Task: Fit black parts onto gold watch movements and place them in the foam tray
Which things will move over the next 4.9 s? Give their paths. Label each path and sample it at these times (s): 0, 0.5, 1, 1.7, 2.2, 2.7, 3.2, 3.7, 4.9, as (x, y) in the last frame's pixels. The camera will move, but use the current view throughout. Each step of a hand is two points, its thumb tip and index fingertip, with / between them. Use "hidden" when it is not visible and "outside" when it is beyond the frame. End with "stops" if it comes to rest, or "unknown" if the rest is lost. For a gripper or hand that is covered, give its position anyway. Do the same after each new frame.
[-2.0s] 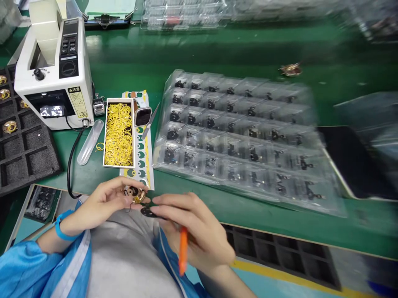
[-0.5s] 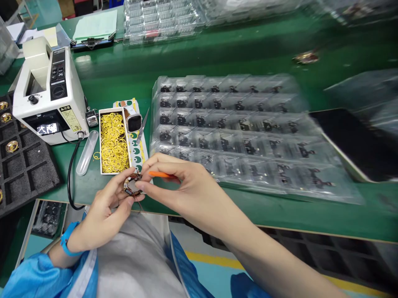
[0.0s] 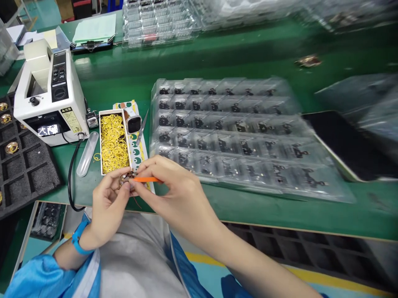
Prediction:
orange plastic pry stick: (147, 180) (141, 176) (157, 205) (165, 197) (167, 202) (163, 203) (162, 202) (172, 205) (151, 189)
gold watch case: (129, 180) (126, 181) (120, 180) (128, 186) (129, 189) (127, 188) (128, 186) (120, 190) (118, 186)
left hand: (136, 180)/(132, 170) (129, 183)/(135, 180) (125, 178)/(122, 173) (131, 187)/(139, 175) (133, 190)/(144, 178) (128, 190)/(138, 178) (130, 188)/(136, 179) (131, 184)/(122, 184) (113, 183)/(125, 171)
right hand: (136, 178)/(139, 188) (132, 174)/(132, 182) (128, 188)/(125, 186) (138, 182)/(133, 183) (143, 193)/(134, 189) (137, 187)/(130, 187) (135, 184)/(132, 186) (143, 183)/(136, 186) (119, 182)/(131, 202)

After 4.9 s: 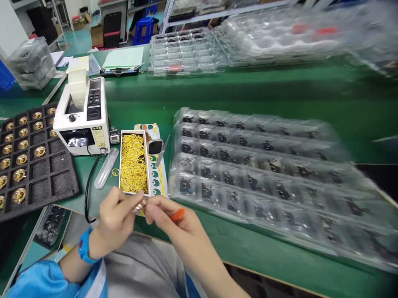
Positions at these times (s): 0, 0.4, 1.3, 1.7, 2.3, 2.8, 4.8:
orange plastic pry stick: (177, 215) (201, 227) (197, 220) (195, 217) (190, 216) (187, 214) (241, 194)
gold watch case: (140, 205) (149, 208) (168, 215) (181, 220) (163, 219) (160, 217) (179, 108)
gold watch case: (40, 151) (40, 151) (40, 151) (40, 151) (40, 151) (40, 151) (97, 179)
left hand: (134, 201)/(150, 192) (91, 163)/(95, 161) (91, 135)/(89, 140) (164, 213)/(151, 227) (157, 215)/(149, 229) (154, 214)/(147, 228) (93, 171)/(96, 161)
right hand: (144, 201)/(151, 224) (159, 215)/(157, 225) unknown

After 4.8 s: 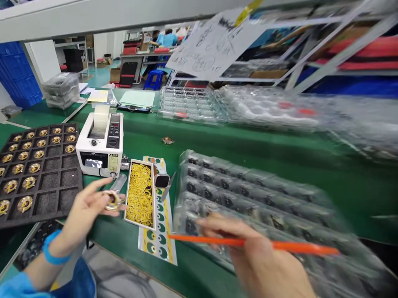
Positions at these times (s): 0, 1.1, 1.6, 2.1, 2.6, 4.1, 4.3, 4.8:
orange plastic pry stick: (249, 243) (197, 288) (220, 280) (211, 253) (231, 263) (224, 297) outside (170, 266)
gold watch case: (111, 199) (148, 220) (148, 227) (149, 236) (148, 231) (146, 229) (143, 232) (147, 235)
left hand: (110, 191)/(110, 181) (149, 216)/(150, 205) (153, 220)/(154, 214) (154, 224)/(162, 224) (154, 225)/(156, 219) (159, 229)/(148, 217) (162, 234)/(148, 225) (156, 241)/(158, 230)
right hand: (230, 243)/(193, 227) (183, 273)/(163, 268) (189, 259)/(180, 253) (191, 244)/(184, 238) (202, 250)/(195, 247) (197, 276)/(185, 259) (226, 293)/(199, 268) (162, 244)/(158, 241)

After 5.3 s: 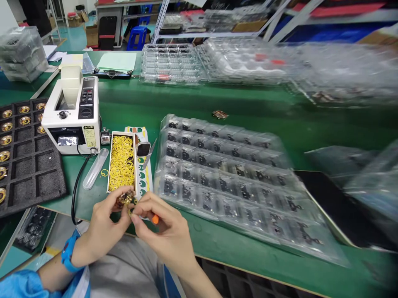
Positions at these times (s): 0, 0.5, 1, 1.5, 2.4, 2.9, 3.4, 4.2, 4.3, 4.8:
orange plastic pry stick: (154, 219) (150, 183) (260, 186) (256, 195) (195, 215) (182, 204) (176, 200) (161, 192) (161, 192) (169, 239)
gold watch case: (127, 201) (103, 189) (115, 190) (153, 202) (151, 204) (151, 206) (150, 203) (144, 198) (141, 199) (134, 204)
black watch part: hidden hidden (246, 189) (225, 200) (163, 209) (151, 207) (150, 205) hidden hidden hidden
left hand: (127, 206)/(131, 189) (112, 192)/(106, 179) (120, 194)/(117, 179) (167, 215)/(164, 199) (154, 211)/(158, 189) (149, 214)/(154, 189) (152, 212)/(156, 191) (151, 197)/(144, 189) (152, 199)/(145, 193) (144, 203)/(129, 203)
right hand: (135, 209)/(137, 221) (155, 185)/(146, 183) (247, 185)/(251, 192) (219, 196)/(223, 201) (170, 208)/(166, 215) (158, 205)/(159, 216) (158, 201)/(156, 210) (149, 195)/(152, 203) (149, 194)/(153, 207) (148, 212)/(142, 210)

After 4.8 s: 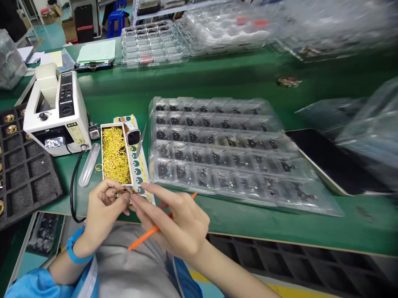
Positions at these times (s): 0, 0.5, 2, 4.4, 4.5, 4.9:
orange plastic pry stick: (162, 223) (155, 214) (157, 217) hidden (168, 223) (170, 203)
gold watch case: (126, 195) (125, 195) (124, 198) hidden (133, 205) (146, 208)
piece of clear tape: hidden hidden hidden (59, 146) (55, 141) (93, 153)
left hand: (136, 193)/(124, 195) (134, 199)/(135, 188) (130, 203)/(138, 192) (54, 142)/(61, 152) (54, 140)/(57, 146) (92, 145)/(91, 160)

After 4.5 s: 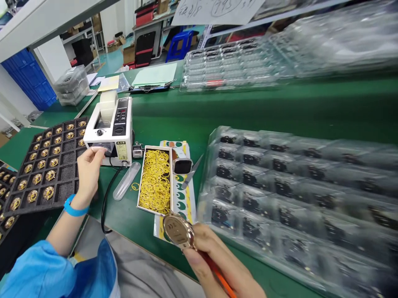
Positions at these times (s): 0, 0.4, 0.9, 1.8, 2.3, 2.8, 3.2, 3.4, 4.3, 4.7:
orange plastic pry stick: (218, 275) (226, 254) (214, 246) (209, 239) (234, 140) (248, 103) (339, 265) (231, 259) (211, 272) (184, 265)
gold watch case: (178, 230) (193, 239) (191, 239) (178, 230) (192, 144) (190, 122) stops
gold watch case: (81, 142) (81, 142) (81, 142) (81, 142) (81, 142) (81, 143) (88, 150) (133, 190) (155, 207) (158, 211)
piece of clear tape: (106, 149) (140, 169) (180, 251) hidden hidden hidden hidden hidden hidden hidden
left hand: (105, 148)/(106, 154) (141, 162)/(137, 174) (177, 239)/(169, 253) (177, 229)/(183, 233) (95, 172)/(102, 174) (85, 140)/(82, 143) (84, 143)/(84, 140) (132, 186)/(135, 176) (152, 208)/(156, 193) (157, 209)/(161, 199)
right hand: (179, 244)/(173, 251) (198, 242)/(181, 253) (197, 242)/(178, 251) (194, 236)/(181, 248) (205, 136)/(200, 152) (229, 109)/(234, 122) (296, 242)/(230, 229) (224, 256)/(195, 240) (183, 244)/(171, 237) (169, 238)/(154, 228)

